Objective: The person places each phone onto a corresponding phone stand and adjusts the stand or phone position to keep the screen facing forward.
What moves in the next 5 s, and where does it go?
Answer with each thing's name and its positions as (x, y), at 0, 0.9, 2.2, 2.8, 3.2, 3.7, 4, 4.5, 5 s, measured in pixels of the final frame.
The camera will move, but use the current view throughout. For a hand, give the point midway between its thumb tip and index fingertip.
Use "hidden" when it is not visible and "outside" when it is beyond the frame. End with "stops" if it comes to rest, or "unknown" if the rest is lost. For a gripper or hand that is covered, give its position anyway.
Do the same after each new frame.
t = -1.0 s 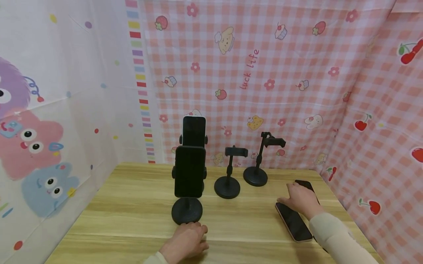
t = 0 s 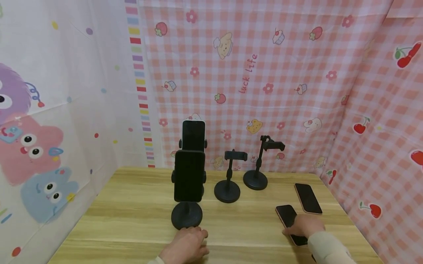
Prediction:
left hand: (205, 242) (208, 242) (209, 241) (211, 240) (211, 238) (210, 235) (212, 235) (212, 232) (217, 221)

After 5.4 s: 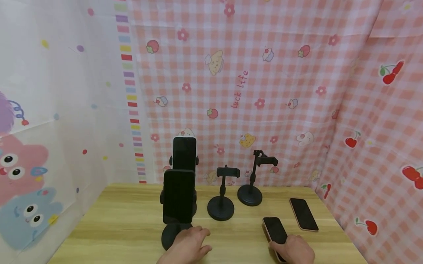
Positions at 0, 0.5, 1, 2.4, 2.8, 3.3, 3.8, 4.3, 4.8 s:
pink-edged smartphone: (278, 238) (268, 233) (265, 231) (258, 221) (258, 221) (261, 219) (260, 209) (253, 196) (243, 185)
short black phone stand: (222, 198) (222, 198) (222, 198) (222, 198) (230, 202) (232, 205) (231, 206) (231, 208) (230, 210)
left hand: (210, 238) (209, 239) (214, 231) (223, 181) (222, 168) (226, 167) (229, 168) (232, 172) (231, 173)
right hand: (274, 242) (265, 234) (262, 233) (254, 222) (255, 222) (257, 219) (254, 209) (248, 196) (239, 186)

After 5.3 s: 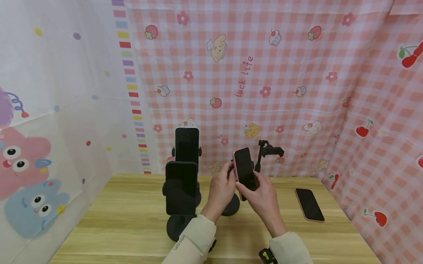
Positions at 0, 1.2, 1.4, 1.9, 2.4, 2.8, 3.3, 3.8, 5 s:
pink-edged smartphone: (245, 172) (244, 170) (243, 170) (243, 169) (243, 170) (242, 170) (242, 169) (241, 170) (237, 168)

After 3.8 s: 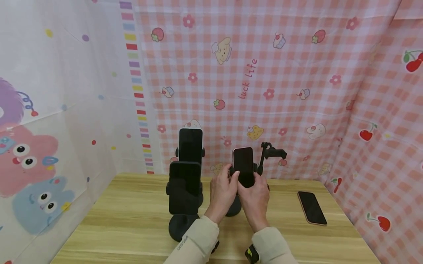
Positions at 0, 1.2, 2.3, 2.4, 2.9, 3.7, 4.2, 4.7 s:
pink-edged smartphone: (244, 171) (239, 169) (236, 169) (235, 169) stops
left hand: (234, 167) (228, 164) (225, 163) (224, 163) stops
right hand: (240, 174) (240, 174) (242, 163) (242, 163) (239, 163) stops

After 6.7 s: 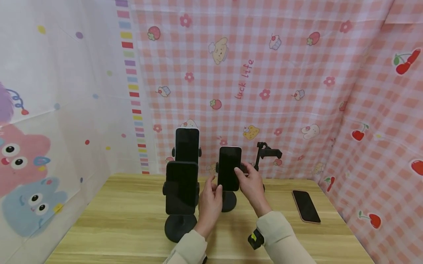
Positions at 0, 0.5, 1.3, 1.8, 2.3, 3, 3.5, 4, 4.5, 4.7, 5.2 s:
black phone stand with angled arm: (256, 166) (256, 166) (256, 166) (256, 166) (256, 166) (255, 170) (256, 173) (258, 176) (259, 178) stops
left hand: (217, 177) (216, 190) (217, 222) (214, 235) (211, 236) (211, 238) (213, 239) stops
right hand: (236, 163) (237, 163) (247, 165) (264, 164) (277, 155) (269, 152) (270, 155) (272, 156) (274, 157) (274, 158) (275, 160)

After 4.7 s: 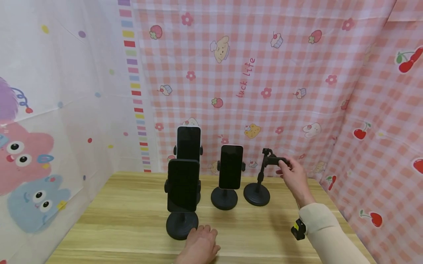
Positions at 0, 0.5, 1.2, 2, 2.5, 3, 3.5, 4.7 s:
black phone stand with angled arm: (260, 177) (262, 179) (265, 186) (263, 196) (253, 204) (234, 207) (232, 207) (231, 206)
left hand: (215, 238) (216, 239) (217, 239) (217, 240) (217, 240) (216, 240) (220, 231) (226, 222)
right hand: (275, 157) (276, 159) (280, 166) (276, 177) (264, 182) (244, 186) (242, 186) (240, 185)

